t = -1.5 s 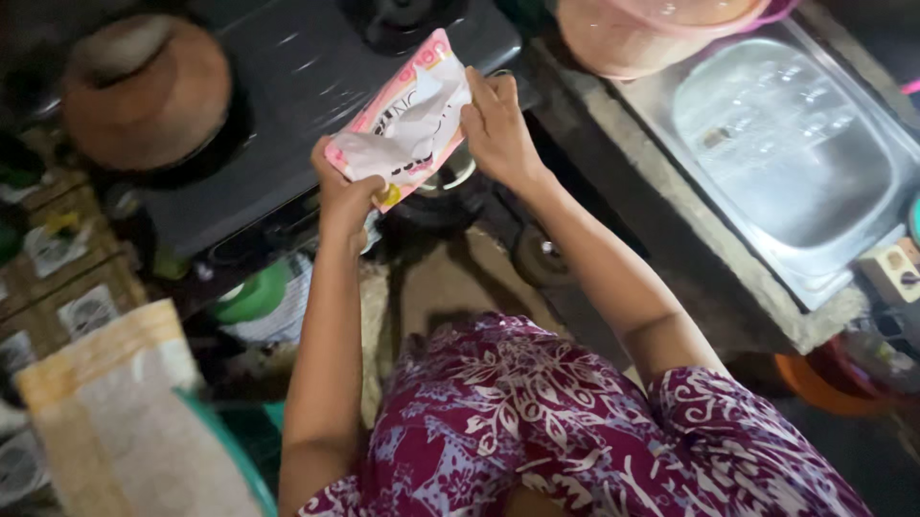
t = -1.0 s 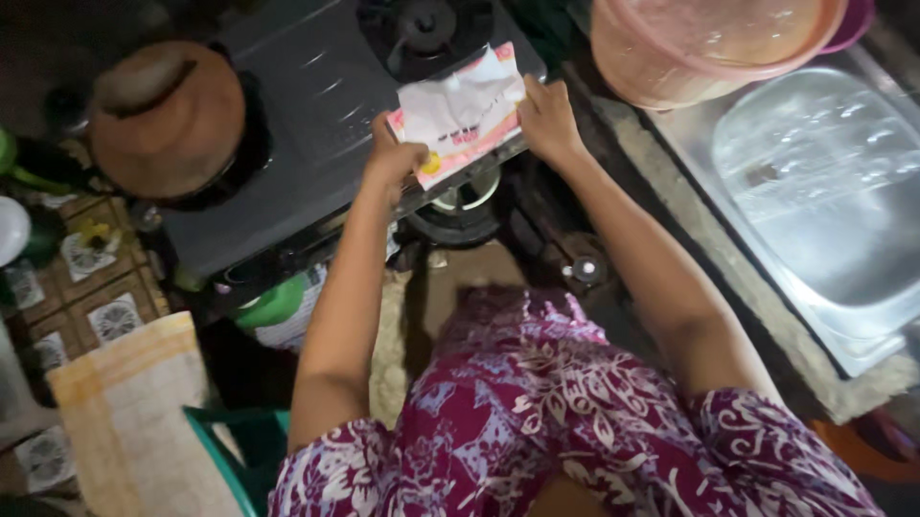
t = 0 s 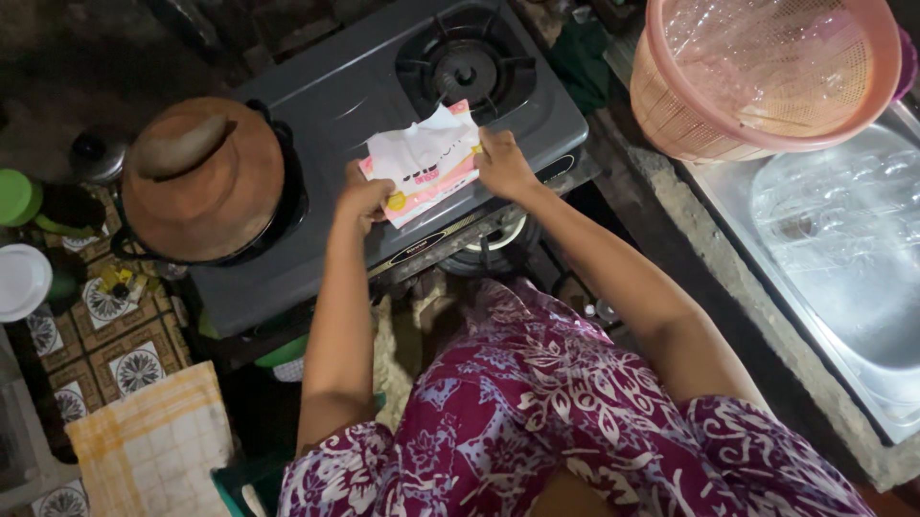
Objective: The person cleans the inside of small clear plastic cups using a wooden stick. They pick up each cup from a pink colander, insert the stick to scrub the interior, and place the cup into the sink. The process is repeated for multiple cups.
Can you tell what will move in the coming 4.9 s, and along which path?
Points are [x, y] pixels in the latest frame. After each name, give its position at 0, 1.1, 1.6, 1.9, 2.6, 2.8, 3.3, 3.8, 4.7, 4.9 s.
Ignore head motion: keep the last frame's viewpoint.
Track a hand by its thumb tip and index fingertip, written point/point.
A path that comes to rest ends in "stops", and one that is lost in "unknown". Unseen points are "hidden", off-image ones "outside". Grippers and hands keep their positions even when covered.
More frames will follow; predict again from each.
pink and white tissue pack: [427, 169] [430, 183] [427, 182] [427, 181] [446, 184] stops
white tissue sheet: hidden [427, 136] [438, 106] [468, 106] [540, 191] [559, 190] [777, 241] [905, 336] outside outside
white tissue sheet: hidden hidden hidden [415, 134] [465, 88] [513, 135] [761, 212] [890, 330] outside outside
left hand: [391, 188]/[369, 163] [418, 115]/[410, 111] [413, 179]/[378, 135] [401, 146]/[386, 141] [462, 89]/[443, 83] [535, 138]/[530, 116] [715, 259]/[787, 148] [894, 271]/outside outside outside
right hand: [478, 152]/[478, 134] [430, 126]/[428, 111] [478, 68]/[485, 56] [484, 75]/[478, 59] [509, 160]/[508, 132] [530, 184]/[525, 148] [795, 213]/[826, 201] outside outside outside

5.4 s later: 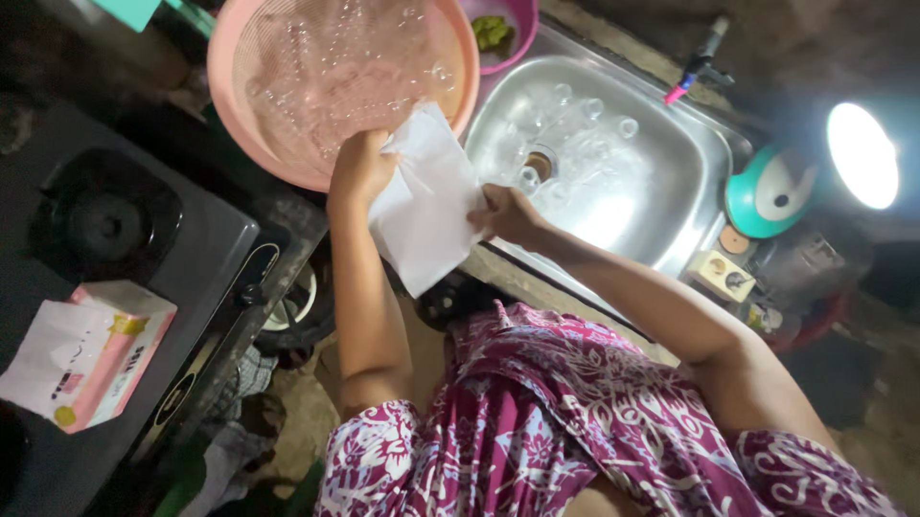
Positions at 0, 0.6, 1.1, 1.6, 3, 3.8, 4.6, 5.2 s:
white tissue sheet: [425, 198] [427, 186] [427, 183] [349, 203] [374, 185] [482, 89] [532, 45] [500, 99]
white tissue sheet: [425, 208] [404, 140] [311, 145] [275, 149] [309, 229] [326, 258] [330, 222] [330, 222]
thin wooden stick: hidden [399, 138] [399, 138] [380, 133] [435, 127] [534, 18] outside outside
clear plastic bottle: hidden hidden hidden hidden hidden hidden [382, 55] [399, 85]
left hand: [397, 153]/[385, 147] [426, 193]/[417, 171] [408, 186]/[411, 181] [408, 183]/[405, 179] [307, 144]/[311, 132] [392, 195]/[390, 175] [397, 46]/outside [377, 66]/[409, 60]
right hand: [473, 217]/[474, 212] [442, 195]/[443, 191] [471, 143]/[462, 125] [424, 147]/[423, 144] [467, 176]/[470, 176] [498, 94]/[505, 76] [554, 64]/[544, 32] [551, 96]/[543, 58]

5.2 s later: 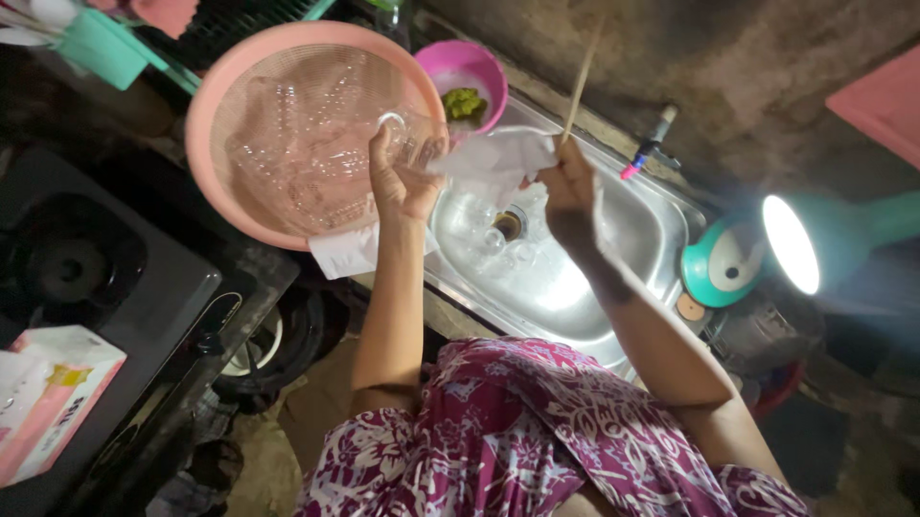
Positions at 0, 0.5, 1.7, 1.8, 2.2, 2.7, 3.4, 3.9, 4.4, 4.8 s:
white tissue sheet: [496, 161] [572, 184] [547, 194] [553, 193] [555, 184] [522, 156] [516, 147] [522, 159] [533, 152] [520, 150]
thin wooden stick: [581, 83] [687, 165] [606, 228] [571, 218] [596, 212] [596, 158] [572, 186] [562, 201] [567, 209] [552, 201]
clear plastic bottle: [402, 146] [475, 145] [474, 129] [479, 130] [491, 126] [473, 119] [482, 104] [498, 106] [489, 106] [481, 109]
left hand: [386, 129]/[412, 127] [457, 127]/[470, 135] [478, 124]/[483, 119] [479, 125]/[487, 119] [501, 121]/[495, 112] [474, 104]/[484, 101] [494, 107]/[493, 92] [513, 118]/[517, 105] [496, 132]/[500, 92] [484, 127]/[500, 95]
right hand: [539, 161]/[533, 131] [572, 189]/[579, 179] [547, 223]/[553, 205] [548, 218]/[548, 212] [568, 211]/[558, 199] [580, 231]/[609, 180] [600, 218]/[599, 203] [602, 221]/[587, 213] [589, 235]/[581, 233] [576, 238]/[567, 232]

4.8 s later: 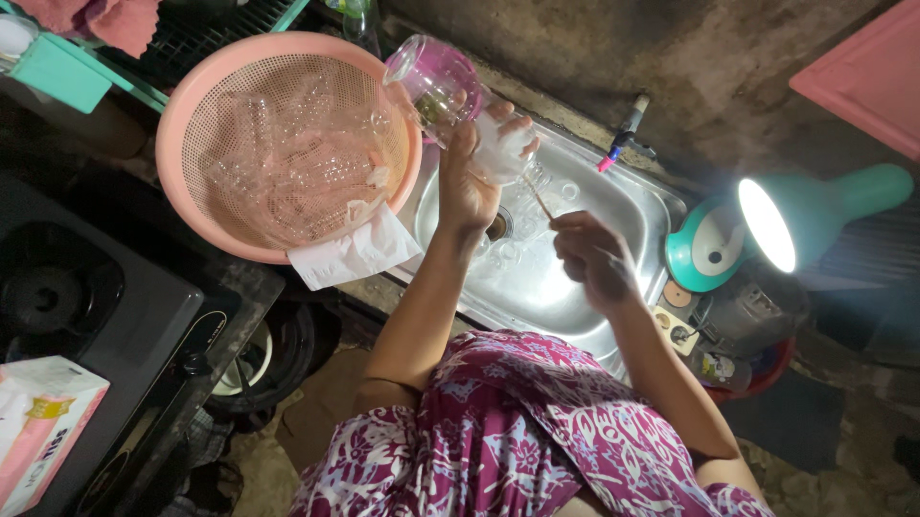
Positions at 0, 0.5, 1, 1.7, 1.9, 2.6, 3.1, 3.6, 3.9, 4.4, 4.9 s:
white tissue sheet: [502, 149] [499, 153] [423, 182] [436, 212] [442, 225] [432, 219] [399, 191] [390, 196] [389, 180] [412, 190] [432, 198]
thin wooden stick: [538, 198] [558, 200] [469, 207] [478, 237] [464, 239] [496, 251] [477, 236] [469, 239] [468, 219] [476, 243] [496, 246]
clear plastic bottle: [460, 111] [467, 116] [394, 159] [407, 190] [410, 198] [426, 211] [430, 206] [436, 212] [439, 208] [443, 214] [421, 189]
left hand: [464, 129]/[478, 96] [469, 133]/[488, 101] [393, 184]/[413, 141] [402, 212]/[410, 155] [408, 221]/[409, 171] [400, 203]/[423, 185] [388, 202]/[422, 179] [397, 209]/[426, 176] [403, 212]/[431, 174] [415, 215]/[427, 171] [388, 212]/[383, 164]
right hand: [564, 233]/[555, 228] [586, 223]/[587, 211] [511, 235]/[503, 230] [519, 264]/[513, 253] [524, 266]/[513, 267] [554, 266]/[544, 260] [519, 262]/[520, 258] [524, 274]/[519, 266] [525, 267]/[525, 262] [531, 267]/[523, 269] [544, 281]/[534, 276]

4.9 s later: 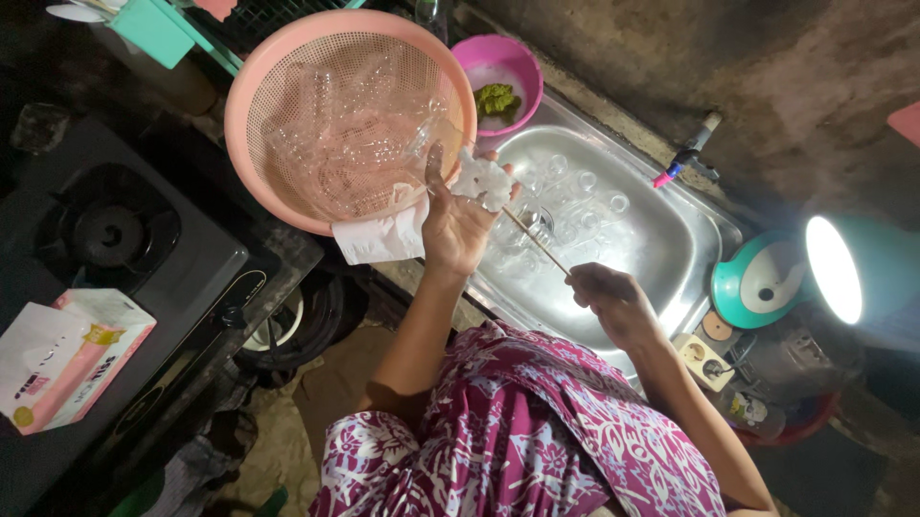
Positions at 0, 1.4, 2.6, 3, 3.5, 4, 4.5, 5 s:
white tissue sheet: [483, 182] [480, 184] [473, 161] [462, 161] [481, 150] [470, 145] [474, 136] [478, 140]
thin wooden stick: [536, 241] [562, 248] [531, 198] [519, 222] [533, 202] [518, 203] [535, 197] [535, 202]
clear plastic bottle: [474, 172] [463, 170] [477, 164] [496, 179] [505, 180] stops
left hand: [439, 190]/[439, 142] [427, 182]/[431, 132] [446, 172]/[444, 136] [473, 184]/[468, 137] [472, 183]/[484, 138] [476, 176]/[500, 136] [472, 172]/[495, 135] [480, 183]/[477, 130]
right hand: [580, 284]/[570, 278] [605, 275]/[600, 266] [588, 258]/[584, 249] [573, 267]/[565, 261] [576, 269]/[564, 271] [573, 255]/[567, 237] [578, 244]/[572, 233] [578, 264]/[572, 246]

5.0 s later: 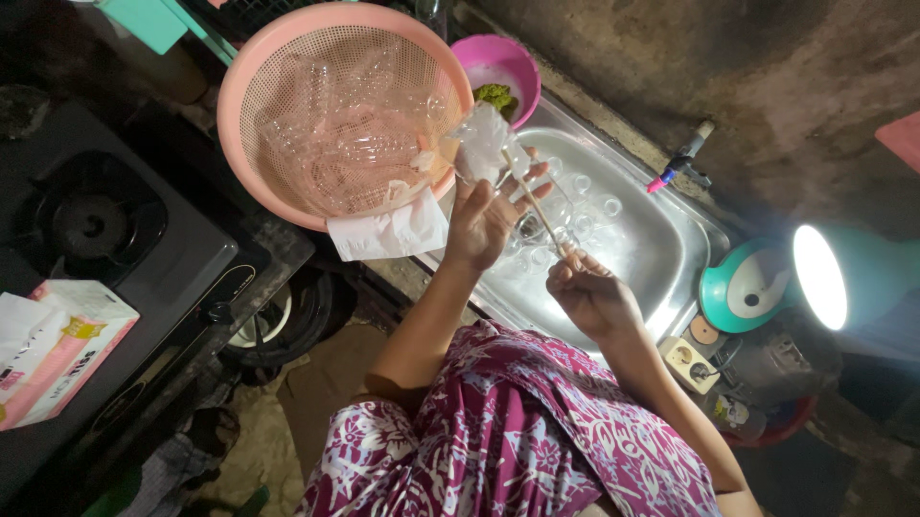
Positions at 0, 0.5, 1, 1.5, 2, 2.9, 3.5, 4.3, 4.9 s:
white tissue sheet: [483, 141] [471, 144] [484, 144] [470, 160] [483, 136] [506, 143] [485, 138] [518, 136] [522, 123]
thin wooden stick: [535, 205] [524, 215] [537, 209] [539, 231] [543, 200] [543, 227] [546, 218] [557, 215] [551, 202]
clear plastic bottle: [510, 178] [507, 176] [505, 173] [487, 167] [502, 168] [521, 184] [520, 169] [538, 168] [538, 166]
left hand: [483, 183]/[482, 131] [480, 178]/[496, 132] [469, 175]/[471, 124] [465, 177]/[476, 122] [468, 177]/[481, 126] [485, 179]/[512, 128] [494, 155]/[515, 127] [508, 158]/[531, 125] [495, 162]/[539, 131]
right hand: [575, 269]/[570, 251] [567, 264]/[566, 268] [575, 261]/[571, 252] [586, 260]/[580, 253] [578, 253]/[578, 243] [581, 277]/[579, 280] [589, 256]/[585, 247] [595, 261]/[586, 261] [577, 264]/[573, 279]

